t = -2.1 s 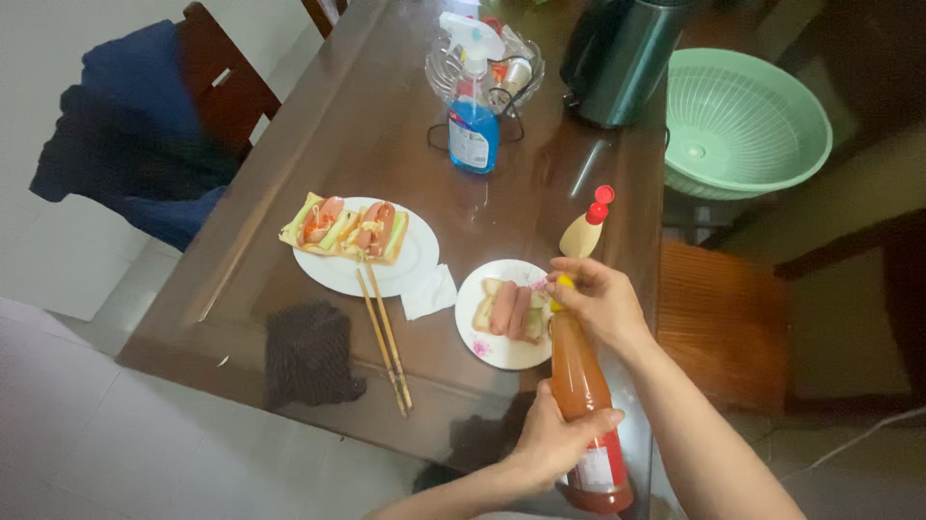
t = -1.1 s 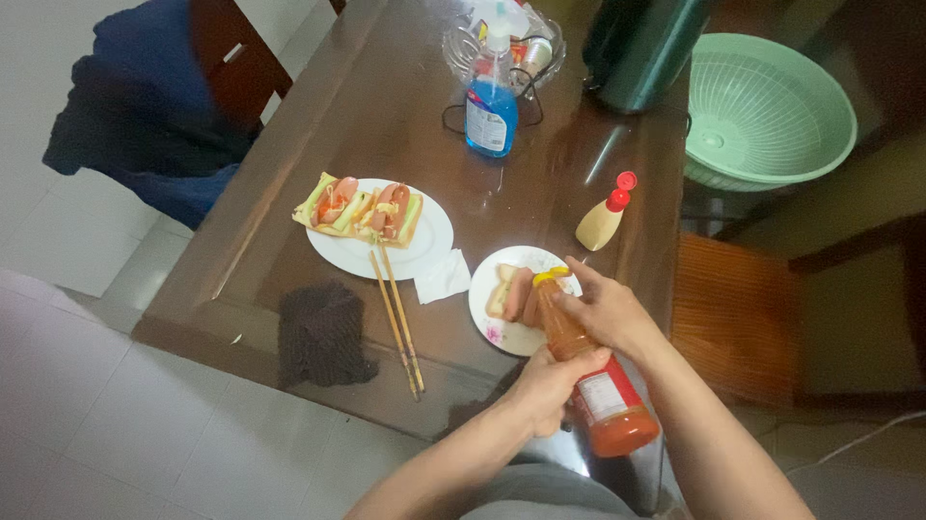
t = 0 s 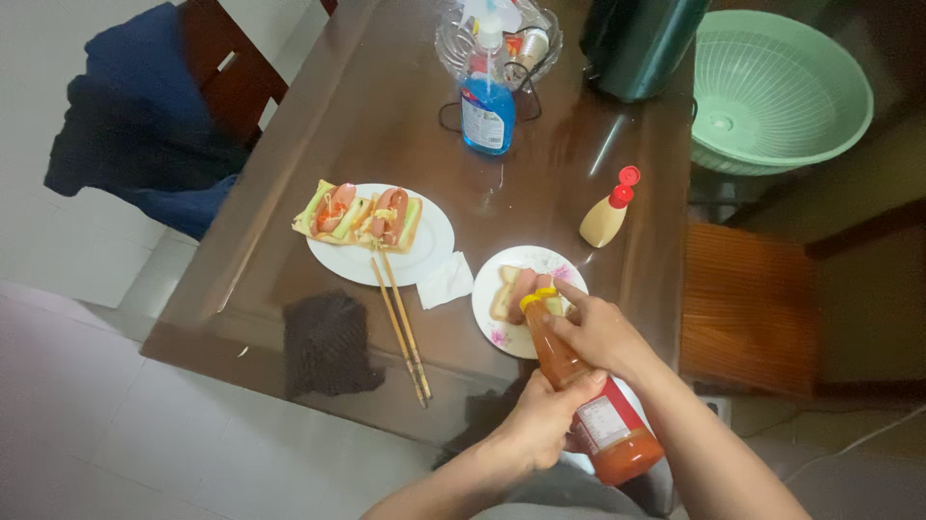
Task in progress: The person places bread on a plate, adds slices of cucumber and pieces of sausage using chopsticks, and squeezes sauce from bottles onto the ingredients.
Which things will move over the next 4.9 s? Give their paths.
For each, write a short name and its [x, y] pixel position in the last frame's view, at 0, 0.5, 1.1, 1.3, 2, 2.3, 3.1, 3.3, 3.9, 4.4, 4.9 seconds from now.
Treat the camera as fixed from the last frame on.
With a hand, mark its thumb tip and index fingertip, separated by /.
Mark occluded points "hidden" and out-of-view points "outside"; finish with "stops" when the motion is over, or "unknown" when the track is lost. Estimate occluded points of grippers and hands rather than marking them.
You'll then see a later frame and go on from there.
orange sauce bottle with yellow cap: [586, 393] [600, 377] [595, 391] [588, 378] [577, 227] [560, 187] [551, 180] stops
pair of wooden chopsticks: [402, 326] [402, 326] [402, 326] [402, 326] [402, 326] [402, 326] [402, 326] [402, 326] [382, 338] [511, 368] [611, 377]
left hand: [597, 375]/[602, 376] [615, 362]/[614, 353] [605, 372]/[611, 368] [610, 378]/[586, 357] [592, 264]/[559, 202] [556, 212]/[539, 165] [547, 218]/[520, 171] [491, 274]/[479, 252] [381, 338]/[376, 340] [503, 350]/[507, 349] [603, 364]/[604, 373]
right hand: [552, 323]/[556, 280] [566, 307]/[580, 266] [557, 317]/[564, 278] [562, 310]/[575, 263] [584, 228]/[628, 146] [564, 191]/[602, 132] [579, 193]/[614, 142] [537, 276]/[541, 242] [423, 382]/[402, 353] [494, 403]/[493, 373] [635, 400]/[633, 380]

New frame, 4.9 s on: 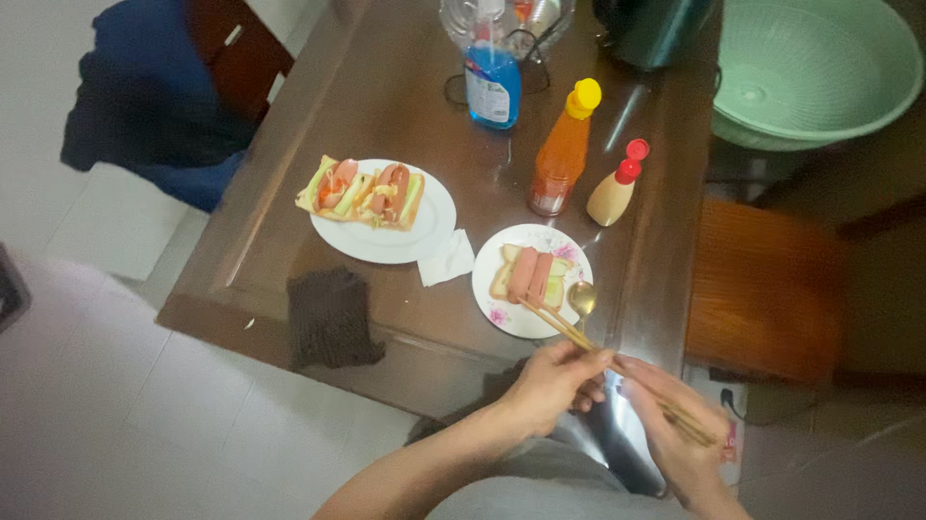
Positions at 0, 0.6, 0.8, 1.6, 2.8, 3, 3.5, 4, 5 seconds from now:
pair of wooden chopsticks: [613, 367] [629, 344] [622, 339] [514, 268] [606, 343] [603, 339] [546, 276] [525, 264] [610, 289]
pink sausage piece: [538, 280] [538, 280] [539, 288] [427, 226] [404, 218] stops
pink sausage piece: [521, 274] [521, 274] [521, 274] hidden [500, 274] [503, 274] [436, 220] [415, 225] [416, 230]
left hand: [603, 356]/[604, 364] [612, 342]/[613, 349] [610, 340]/[610, 349] [486, 271]/[490, 273] [511, 310]/[503, 302] [515, 312]/[502, 294] [443, 243]/[427, 234] [432, 253]/[420, 240] [504, 274]/[496, 267]
right hand: [633, 395]/[632, 374] [674, 348]/[657, 344] [670, 338]/[653, 340] [548, 261]/[527, 268] [657, 344]/[626, 343] [655, 340]/[627, 344] [593, 274]/[566, 281] [558, 251]/[538, 259] [634, 283]/[619, 286]

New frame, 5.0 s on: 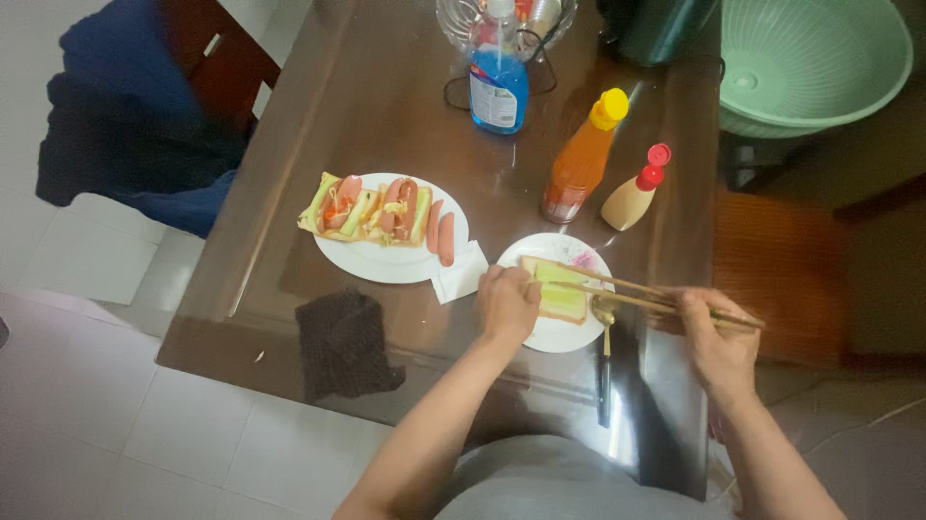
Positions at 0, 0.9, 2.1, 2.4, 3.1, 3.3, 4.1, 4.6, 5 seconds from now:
pair of wooden chopsticks: [651, 298] [422, 321] [627, 368] [560, 380] [432, 341] [461, 331] [477, 318] [463, 322] [449, 327]
pale green cucumber slice: [561, 274] [397, 276] [403, 259] [403, 259] [403, 259] hidden hidden hidden hidden
pale green cucumber slice: [561, 302] [561, 302] [561, 303] [500, 296] [381, 270] [398, 256] stops
left hand: [536, 286]/[527, 279] [409, 297]/[406, 296] [540, 298]/[537, 302] [501, 296]/[501, 299] [385, 266]/[375, 263] [400, 268]/[387, 258] [492, 290]/[493, 289] [501, 274]/[495, 275] [543, 299]/[545, 293]
right hand: [686, 295]/[667, 297] [443, 319]/[444, 312] [663, 365]/[650, 361] [607, 373]/[603, 362] [465, 357]/[462, 339] [510, 367]/[493, 354] [486, 321]/[468, 318] [508, 320]/[491, 317] [578, 316]/[567, 301]

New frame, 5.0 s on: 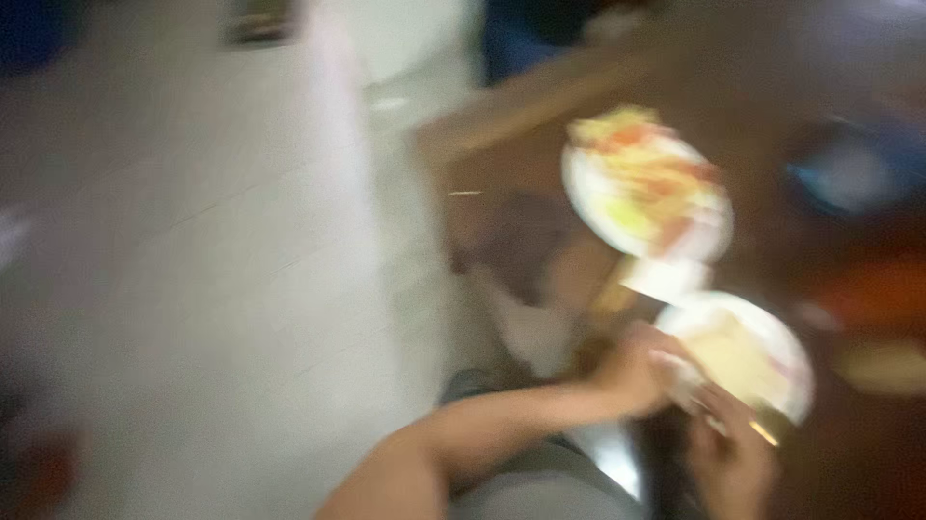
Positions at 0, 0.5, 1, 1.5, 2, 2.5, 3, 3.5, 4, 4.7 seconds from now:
pair of wooden chopsticks: [603, 321] [603, 321] [603, 321] [603, 321] [603, 321] [607, 321] [560, 322] [556, 311] [557, 304] [572, 297]
slice of white bread: [735, 358] [735, 358] [713, 365] [657, 262] [653, 255] stops
gold spoon with dark handle: [718, 466] [718, 466] [718, 466] [718, 466] [714, 463] [711, 461] [614, 331] [589, 299] stops
white paper napkin: [667, 277] [667, 277] [667, 277] [667, 277] [667, 277] [667, 277] [667, 277] [636, 290] [639, 301] [745, 395]
left hand: [675, 370]/[683, 366] [654, 371]/[655, 350] [648, 364]/[651, 351] [610, 258]/[611, 248] [610, 262]/[616, 235] [598, 340]/[594, 326] [552, 341]/[547, 312] [560, 326]/[556, 300] [563, 317]/[562, 285] [660, 364]/[661, 358]
right hand: [701, 414]/[705, 392] [728, 437]/[739, 427] [699, 410]/[717, 412] [655, 301]/[677, 304] [715, 365]/[735, 357] [677, 480]/[705, 490] [599, 360]/[616, 352] [614, 323]/[616, 312] [620, 344]/[617, 320] [695, 417]/[707, 404]

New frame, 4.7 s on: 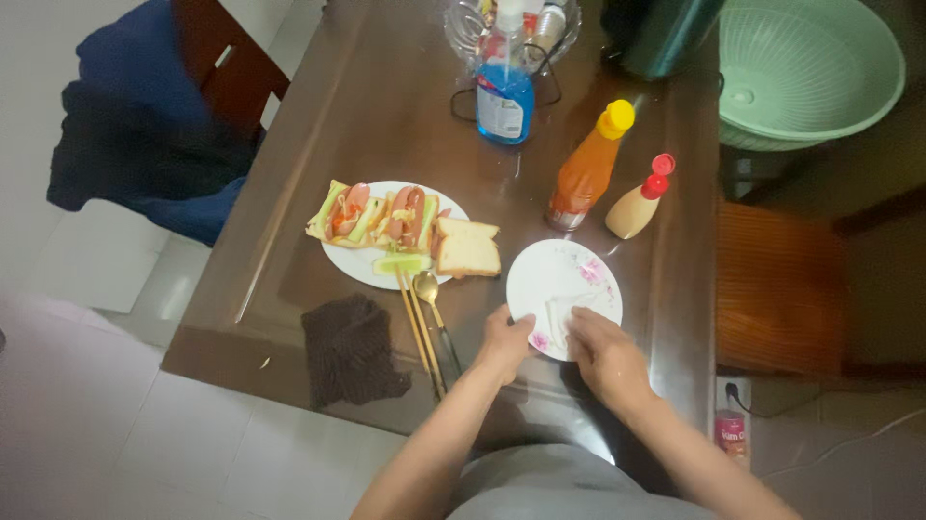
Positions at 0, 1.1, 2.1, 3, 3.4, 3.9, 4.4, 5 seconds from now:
white paper napkin: [567, 319] [628, 262] [646, 281] [571, 317] [649, 299] [620, 281] [607, 302] [634, 321]
small white plate with pink flowers: [564, 299] [610, 339] [591, 313] [607, 380] [598, 333] [583, 325] [557, 296] [570, 330]
left hand: [532, 315]/[532, 308] [561, 350]/[571, 336] [542, 322]/[554, 322] [559, 360]/[560, 361] [538, 334]/[548, 328] [535, 312]/[545, 310] [512, 297]/[525, 294] [537, 334]/[536, 332]
right hand: [573, 342]/[572, 325] [601, 295]/[588, 256] [600, 299]/[614, 262] [581, 343]/[556, 314] [650, 299]/[646, 283] [599, 307]/[613, 268] [601, 331]/[614, 292] [633, 328]/[633, 325]

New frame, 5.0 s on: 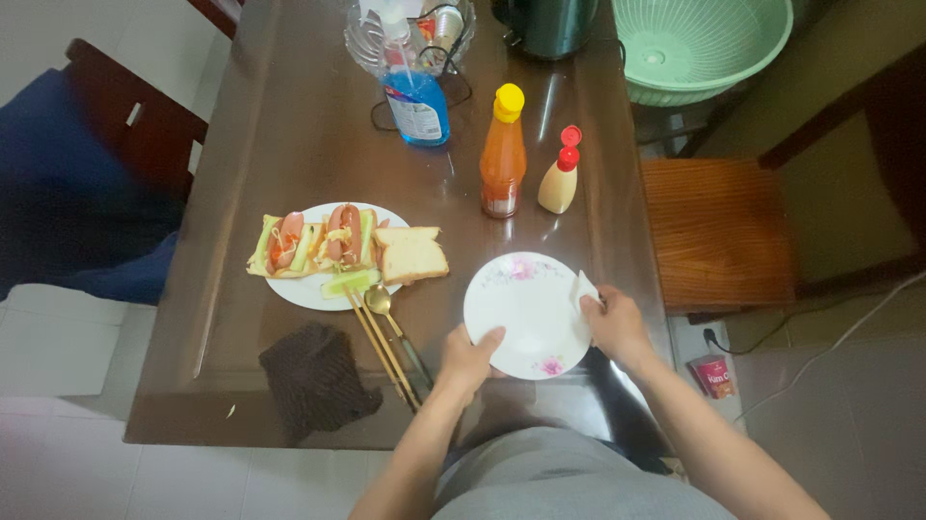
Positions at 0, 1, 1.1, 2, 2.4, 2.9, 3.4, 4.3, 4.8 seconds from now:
slice of white bread: [411, 254] [411, 254] [411, 254] [411, 254] [411, 254] [411, 254] [410, 264] [519, 293] [518, 299]
white paper napkin: [586, 292] [539, 314] [542, 321] [444, 321] [421, 337] [414, 312] stops
left hand: [496, 327]/[496, 325] [507, 312]/[476, 282] [533, 316]/[511, 285] [445, 348]/[432, 328] [428, 368]/[427, 353] [403, 336]/[401, 331] [391, 295]/[381, 287] [494, 324]/[489, 316] [489, 332]/[485, 322]
right hand: [585, 299]/[587, 296] [565, 312]/[550, 296] [545, 331]/[539, 312] [481, 332]/[471, 313] [456, 371]/[439, 348] [430, 337]/[422, 313] [448, 285]/[449, 282] [558, 311]/[558, 295] [557, 327]/[561, 319]

